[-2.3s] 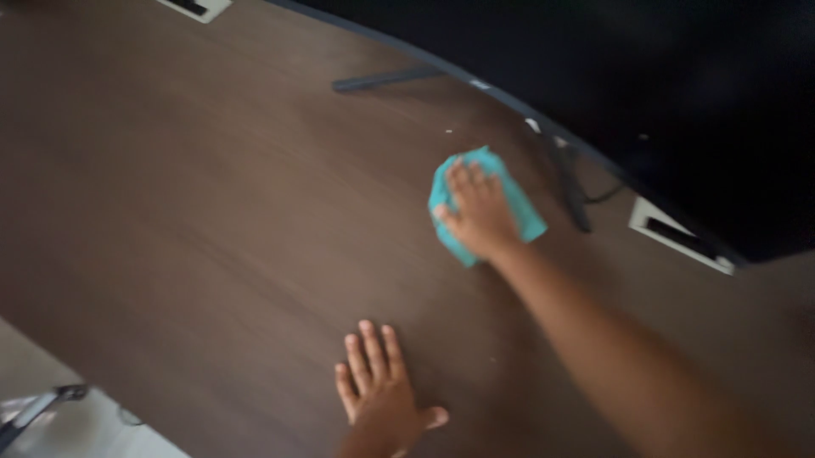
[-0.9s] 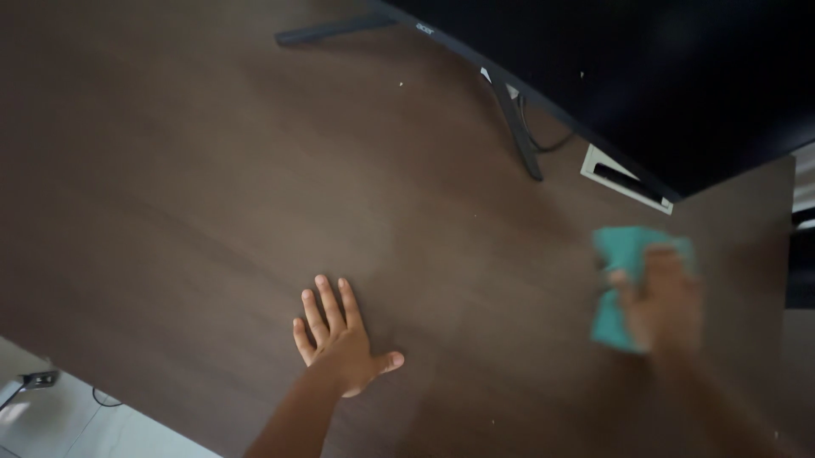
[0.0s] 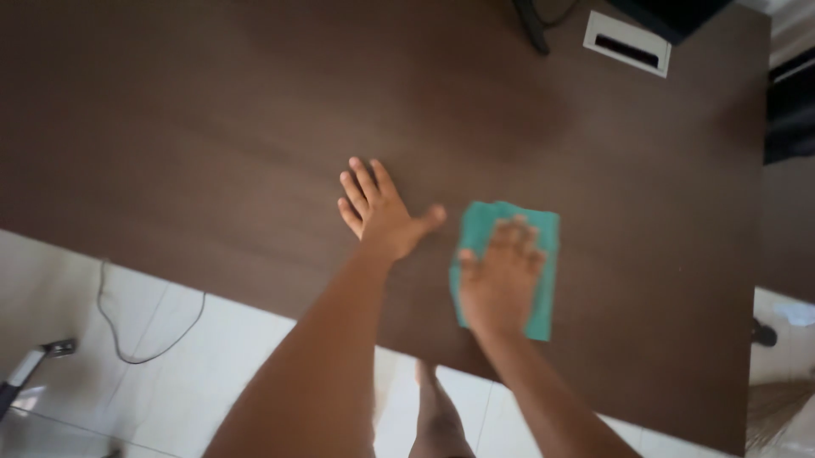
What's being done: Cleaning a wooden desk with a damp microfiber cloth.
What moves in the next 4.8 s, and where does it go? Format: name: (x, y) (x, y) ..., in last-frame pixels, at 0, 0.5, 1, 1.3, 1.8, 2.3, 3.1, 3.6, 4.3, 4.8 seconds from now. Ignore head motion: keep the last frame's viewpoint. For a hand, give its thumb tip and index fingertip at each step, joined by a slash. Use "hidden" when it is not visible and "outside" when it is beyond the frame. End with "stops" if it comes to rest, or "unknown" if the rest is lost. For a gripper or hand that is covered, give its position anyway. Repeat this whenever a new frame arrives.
teal microfiber cloth: (506, 268) (539, 341) (713, 337) (590, 240) (380, 245) (523, 355) (401, 310) (281, 279) (618, 386) (403, 343)
left hand: (443, 214)/(370, 162) (288, 227)/(206, 214) (242, 230)/(160, 242) (280, 271)/(165, 245) (275, 281)/(161, 246) (274, 282)/(162, 241) (273, 278)/(163, 234) (232, 224)/(172, 234) (224, 229)/(172, 238) (280, 350)/(305, 336)
right hand: (464, 250)/(507, 223) (520, 332)/(546, 301) (698, 296)/(751, 317) (557, 210)/(607, 204) (333, 246)/(365, 204) (491, 386)/(498, 334) (378, 346)/(369, 295) (266, 303)/(238, 261) (602, 413)/(605, 367) (366, 380)/(357, 336)

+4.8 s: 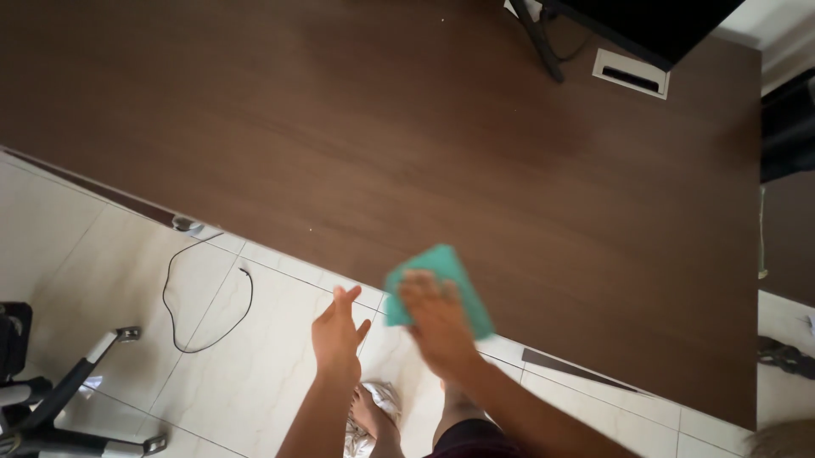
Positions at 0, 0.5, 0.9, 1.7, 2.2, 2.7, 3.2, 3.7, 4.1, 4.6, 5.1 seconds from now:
teal microfiber cloth: (438, 294) (305, 370) (259, 357) (182, 439) (269, 292) (445, 288) (636, 218) (624, 266) (631, 208) (603, 164) (385, 189)
left hand: (340, 294)/(358, 290) (197, 301)/(272, 283) (179, 337)/(262, 321) (156, 391)/(159, 375) (306, 324)/(304, 326) (439, 237)/(428, 263) (591, 164)/(579, 179) (368, 205)/(365, 200) (238, 249)/(255, 252) (240, 245)/(262, 252) (241, 237)/(268, 248)
right hand: (407, 324)/(402, 286) (323, 369)/(309, 364) (248, 351)/(238, 312) (314, 319)/(308, 307) (334, 361)/(329, 343) (450, 328)/(459, 313) (686, 226)/(680, 196) (591, 254)/(599, 247) (588, 182)/(624, 161) (566, 138)/(595, 121) (377, 168)/(413, 150)

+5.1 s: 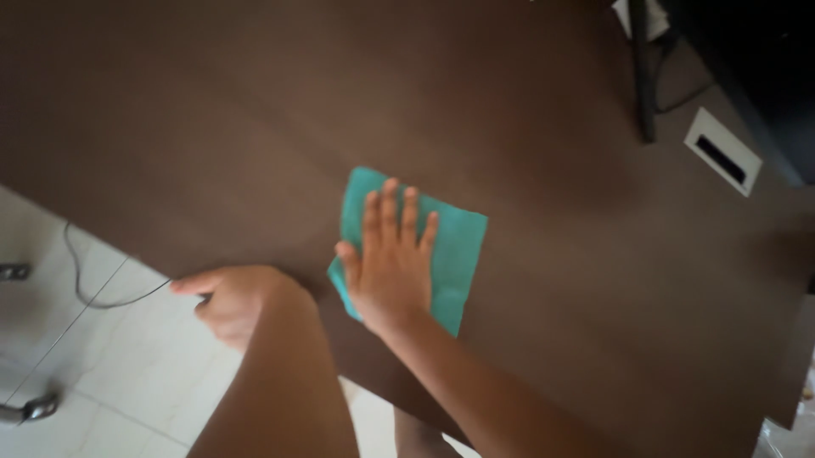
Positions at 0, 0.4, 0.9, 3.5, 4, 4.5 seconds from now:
teal microfiber cloth: (410, 251) (513, 344) (582, 185) outside (481, 39) (516, 26)
left hand: (182, 280)/(223, 282) (171, 286)/(226, 290) (178, 285)/(228, 298) unknown
right hand: (408, 221)/(460, 203) (530, 320)/(566, 300) (572, 138)/(612, 139) outside (425, 19)/outside (472, 16)/outside

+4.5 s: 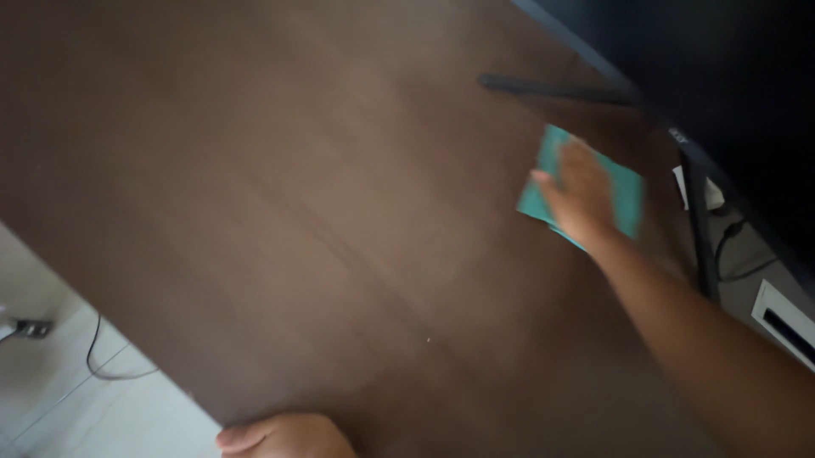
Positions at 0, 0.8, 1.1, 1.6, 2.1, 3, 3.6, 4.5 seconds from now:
teal microfiber cloth: (582, 188) (524, 284) (449, 276) outside (258, 387) (492, 290) (345, 325) (376, 117)
right hand: (541, 176)/(569, 144) (479, 247)/(535, 233) (392, 272)/(431, 224) outside/(303, 431) (202, 417)/(182, 358) (457, 239)/(508, 226) (303, 291)/(352, 254) (328, 79)/(381, 63)

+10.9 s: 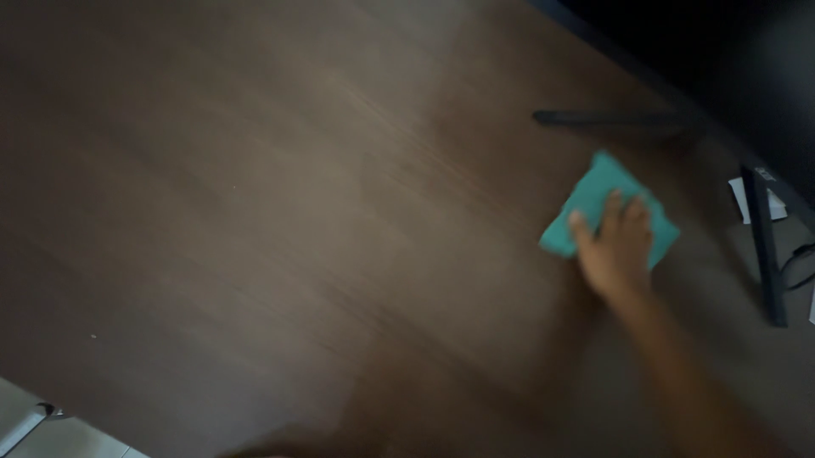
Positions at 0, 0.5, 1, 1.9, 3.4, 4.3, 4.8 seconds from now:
teal microfiber cloth: (609, 216) (484, 202) (623, 310) outside outside outside outside
right hand: (569, 218)/(616, 192) (441, 207)/(478, 173) (557, 334)/(599, 282) outside outside/(298, 441) outside outside/(379, 450)

